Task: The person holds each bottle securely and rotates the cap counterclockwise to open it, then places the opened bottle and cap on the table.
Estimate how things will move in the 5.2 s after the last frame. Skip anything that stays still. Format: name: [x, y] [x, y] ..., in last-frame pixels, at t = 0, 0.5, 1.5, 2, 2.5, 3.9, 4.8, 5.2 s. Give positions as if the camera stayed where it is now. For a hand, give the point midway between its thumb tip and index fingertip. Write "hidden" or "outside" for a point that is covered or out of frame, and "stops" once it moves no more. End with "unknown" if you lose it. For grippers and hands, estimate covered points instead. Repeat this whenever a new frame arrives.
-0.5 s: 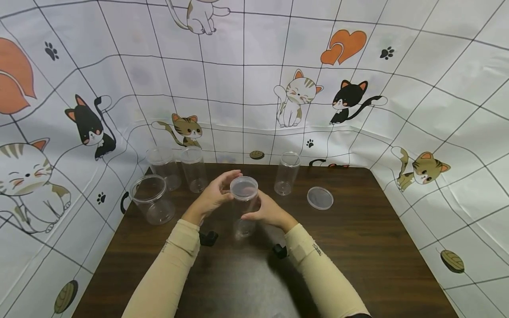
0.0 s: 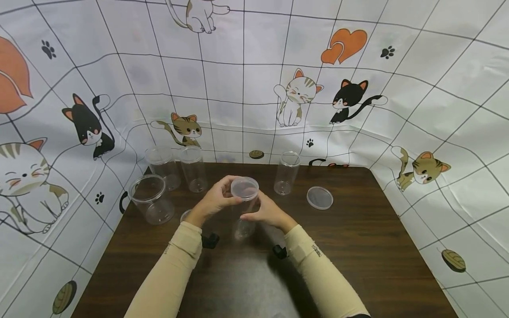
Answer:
clear plastic jar: [245, 215] [248, 206] [244, 215] [247, 204] [248, 203] [248, 205] stops
right hand: [239, 203] [244, 196] [240, 206] [244, 193] [244, 193] [246, 193] [238, 198] [243, 198]

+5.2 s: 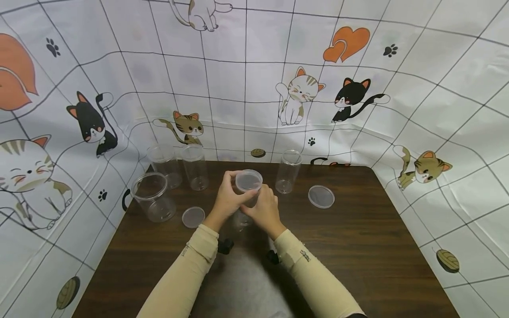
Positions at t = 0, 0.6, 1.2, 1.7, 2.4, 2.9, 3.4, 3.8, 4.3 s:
clear plastic jar: [247, 206] [249, 200] [257, 188] [259, 179] [260, 177] [260, 172] stops
round translucent lid: [249, 180] [234, 175] [215, 192] [222, 216] [221, 220] stops
left hand: [245, 182] [231, 176] [218, 192] [223, 215] [220, 221] [220, 220] [219, 221] stops
right hand: [244, 197] [243, 194] [254, 183] [256, 175] [257, 174] [254, 163] [215, 158] [203, 159] [192, 161]

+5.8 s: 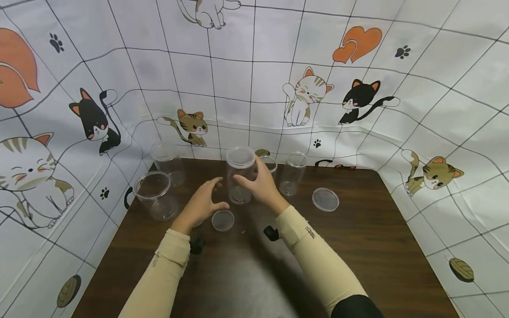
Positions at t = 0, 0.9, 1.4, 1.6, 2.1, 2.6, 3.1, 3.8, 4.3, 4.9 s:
clear plastic jar: [240, 178] [255, 208] [255, 204] [254, 204] [255, 204] [258, 202] [261, 197] [261, 203] [260, 201] [259, 209]
round translucent lid: [240, 157] [258, 182] [257, 181] [256, 181] [257, 181] [260, 178] [264, 175] [263, 179] [263, 178] [260, 183]
left hand: [226, 191] [261, 180] [259, 181] [258, 180] [252, 179] [255, 180] stops
right hand: [239, 164] [252, 197] [251, 196] [250, 196] [250, 199] [253, 194] [257, 192] [255, 197] [257, 194] [254, 201]

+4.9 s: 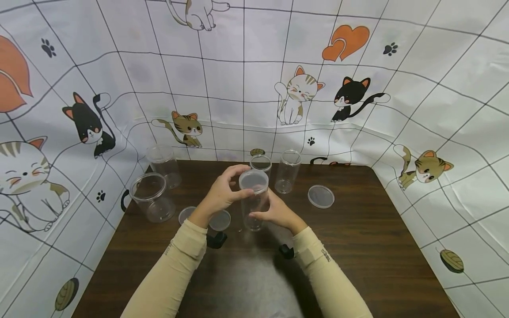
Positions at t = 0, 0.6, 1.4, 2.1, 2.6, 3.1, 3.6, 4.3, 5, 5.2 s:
left hand: [250, 178] [251, 177] [251, 183] [245, 178] [247, 184] [249, 182] [244, 179] [248, 183] [241, 184] [244, 183]

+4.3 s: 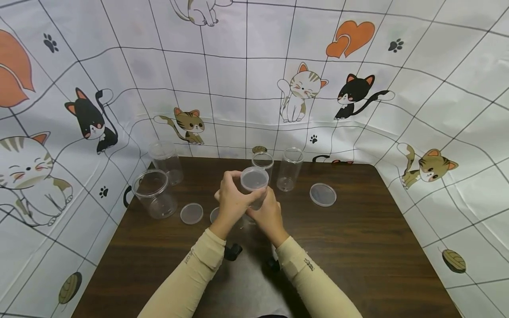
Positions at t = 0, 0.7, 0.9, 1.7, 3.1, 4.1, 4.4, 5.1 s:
left hand: [250, 181] [243, 181] [246, 181] [240, 176] [239, 177] [249, 181] [243, 177] [250, 183]

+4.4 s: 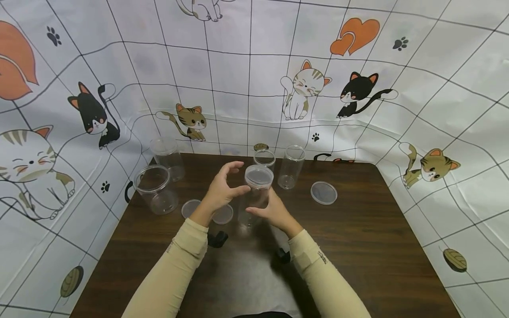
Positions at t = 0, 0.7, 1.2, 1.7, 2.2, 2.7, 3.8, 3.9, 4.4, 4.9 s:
left hand: [245, 175] [252, 181] [249, 180] [249, 183] [253, 181] [252, 175] [255, 178] [250, 175] [255, 180] [256, 180]

